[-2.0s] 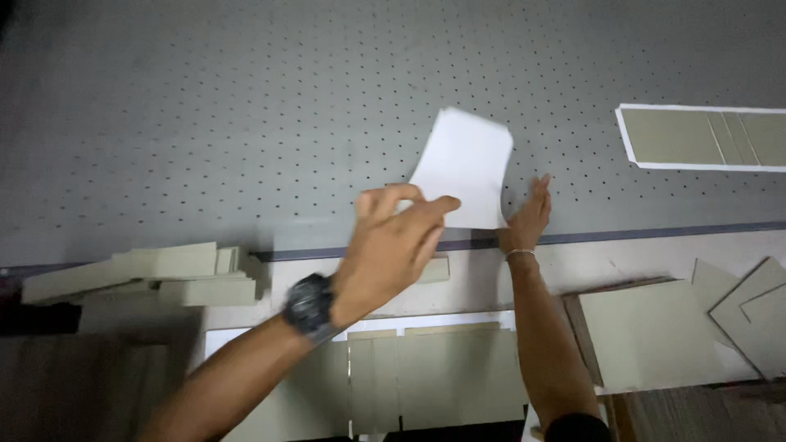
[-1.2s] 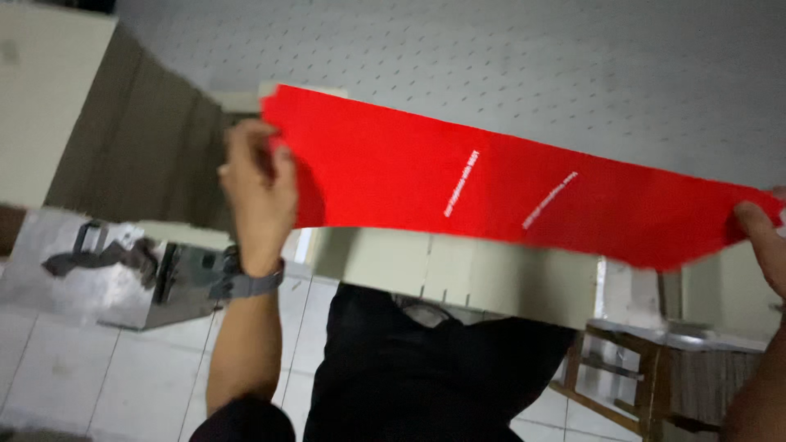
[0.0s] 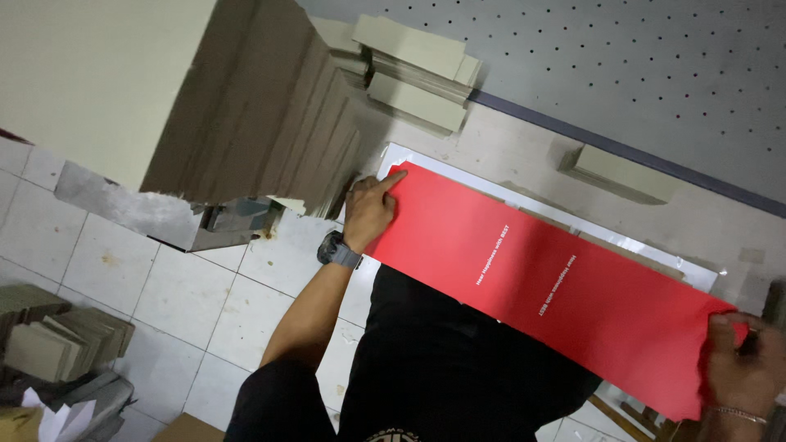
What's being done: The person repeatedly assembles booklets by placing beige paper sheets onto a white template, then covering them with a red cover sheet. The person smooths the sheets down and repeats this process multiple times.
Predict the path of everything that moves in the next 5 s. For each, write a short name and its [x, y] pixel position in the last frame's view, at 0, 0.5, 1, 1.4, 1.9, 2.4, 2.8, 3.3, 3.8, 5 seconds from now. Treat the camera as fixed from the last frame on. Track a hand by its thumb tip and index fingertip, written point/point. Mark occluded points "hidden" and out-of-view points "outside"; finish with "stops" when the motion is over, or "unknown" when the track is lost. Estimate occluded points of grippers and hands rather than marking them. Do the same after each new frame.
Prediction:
red cover sheet with white back: [531, 275] [483, 261] [477, 259] [489, 261] [496, 254] [496, 239] [494, 246] [495, 251] [493, 243] [783, 104]
left hand: [383, 198]/[403, 171] [382, 196]/[399, 171] [386, 199]/[401, 172] [399, 197]/[405, 175] [423, 196]/[407, 170] [425, 197]/[409, 171] [423, 197]/[416, 169] [425, 198]/[429, 170] [397, 261]/[431, 237] outside
right hand: [718, 316]/[725, 317] [690, 291]/[701, 290] [677, 284]/[692, 279] [679, 282]/[714, 293] [433, 222]/[461, 192] [634, 287]/[683, 272] [493, 237]/[526, 214] [490, 238]/[532, 212] [622, 350]/[635, 319] outside

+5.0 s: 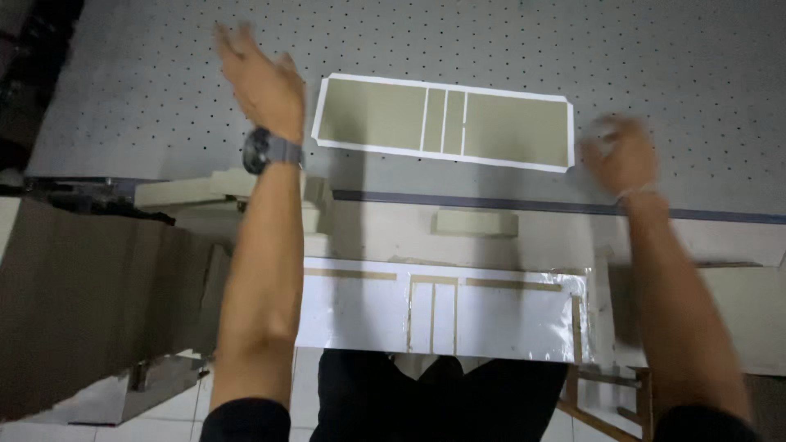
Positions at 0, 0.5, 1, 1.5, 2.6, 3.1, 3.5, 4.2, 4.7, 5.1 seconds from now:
narrow beige spine strip: hidden [469, 214] [553, 274] [455, 331] [450, 323] stops
narrow beige spine strip: hidden hidden [487, 223] [429, 304] [427, 323] stops
large beige board sheet: [752, 313] [752, 313] [752, 313] [752, 313] [752, 313] [752, 313] [752, 313] [766, 349] [750, 441] outside
large beige board sheet: hidden hidden hidden hidden hidden hidden hidden hidden [735, 321] [709, 304]
left hand: [286, 52]/[246, 23] [442, 206]/[444, 192] [470, 233]/[473, 207] [434, 334]/[409, 309] [424, 377]/[427, 319] [433, 373]/[440, 317] [627, 371]/[641, 332] [713, 395]/[761, 383] [692, 363]/[707, 315] [676, 307]/[706, 307]
right hand: [588, 137]/[604, 118] [489, 233]/[494, 203] [558, 296]/[562, 286] [462, 349]/[468, 346] [442, 336]/[449, 308] [458, 333]/[471, 301] [654, 386]/[700, 377] [759, 405]/outside outside outside

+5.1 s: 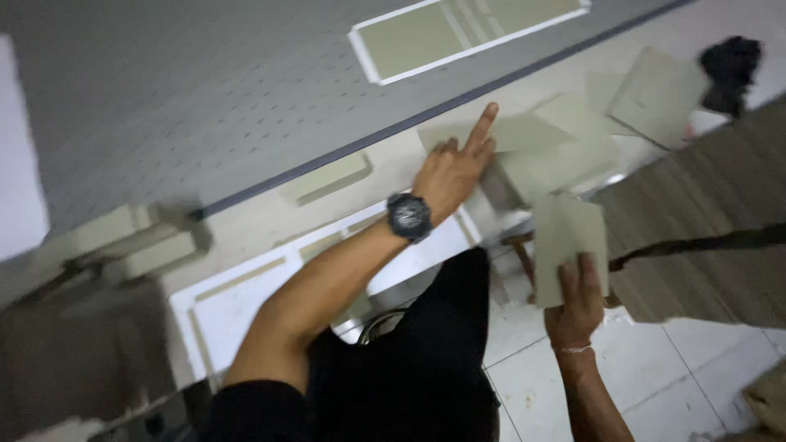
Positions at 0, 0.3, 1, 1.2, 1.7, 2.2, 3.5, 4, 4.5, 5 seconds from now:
red cover sheet with white back: [18, 153] [18, 153] [18, 153] [18, 153] [18, 153] [18, 153] [18, 153] [69, 78] [64, 51] [103, 142]
large beige board sheet: [570, 248] [428, 261] [409, 244] [402, 244] stops
large beige board sheet: [494, 138] [319, 211] [255, 330] [256, 326] [264, 317] [258, 314] [261, 320] stops
left hand: [472, 153]/[488, 140] [277, 259]/[301, 238] [218, 387]/[239, 365] [220, 383]/[241, 360] [235, 370]/[250, 348] [262, 344]/[257, 316] [243, 206]/[229, 188] [225, 171]/[198, 145] [220, 147]/[211, 124] [125, 255]/[111, 242]
right hand: [564, 279]/[560, 261] [426, 292]/[402, 284] [406, 279]/[377, 269] [389, 295]/[362, 273] [296, 318]/[292, 280] [299, 298]/[291, 266] [247, 147]/[259, 136] [236, 105]/[244, 110] [257, 131]/[269, 84] [299, 119]/[270, 85]

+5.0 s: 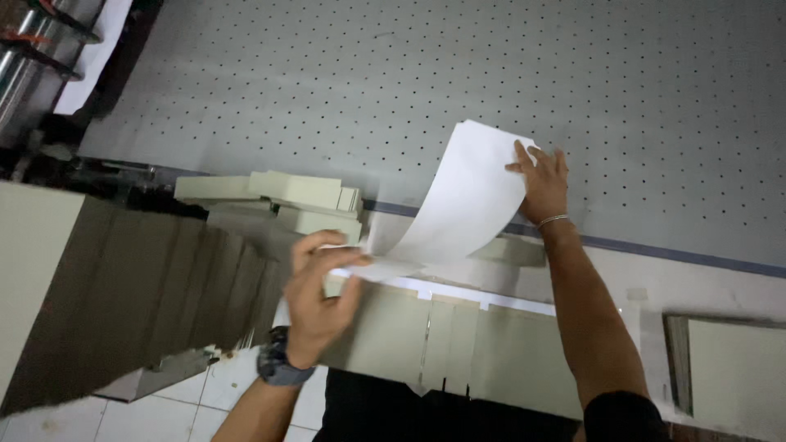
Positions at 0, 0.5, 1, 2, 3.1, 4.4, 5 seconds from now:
red cover sheet with white back: [457, 209] [398, 397] [421, 413] [418, 359] [460, 346] [448, 362] [451, 365]
left hand: [364, 269]/[363, 254] [273, 301]/[249, 290] [303, 316]/[305, 298] [314, 302]/[325, 281] [335, 298]/[329, 281] [346, 312]/[335, 284] [350, 324]/[341, 291]
right hand: [517, 179]/[519, 139] [638, 236]/[655, 197] [671, 340]/[670, 344] [618, 358]/[622, 347] [598, 333]/[613, 324] [424, 332]/[449, 304] [443, 361]/[475, 322]

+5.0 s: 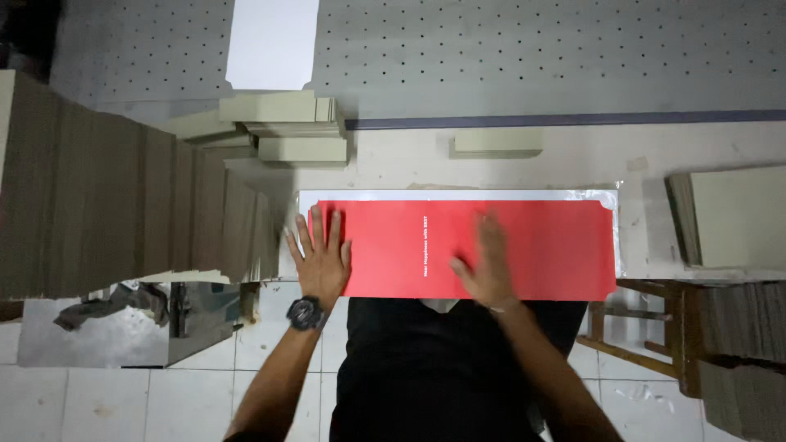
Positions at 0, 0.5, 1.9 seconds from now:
red cover sheet with white back: [457, 249] [456, 246] [615, 8]
left hand: [354, 241]/[339, 210] [315, 285]/[341, 251] [460, 112]/[462, 89]
right hand: [451, 260]/[477, 215] [609, 301]/[599, 269] [525, 141]/[532, 119]

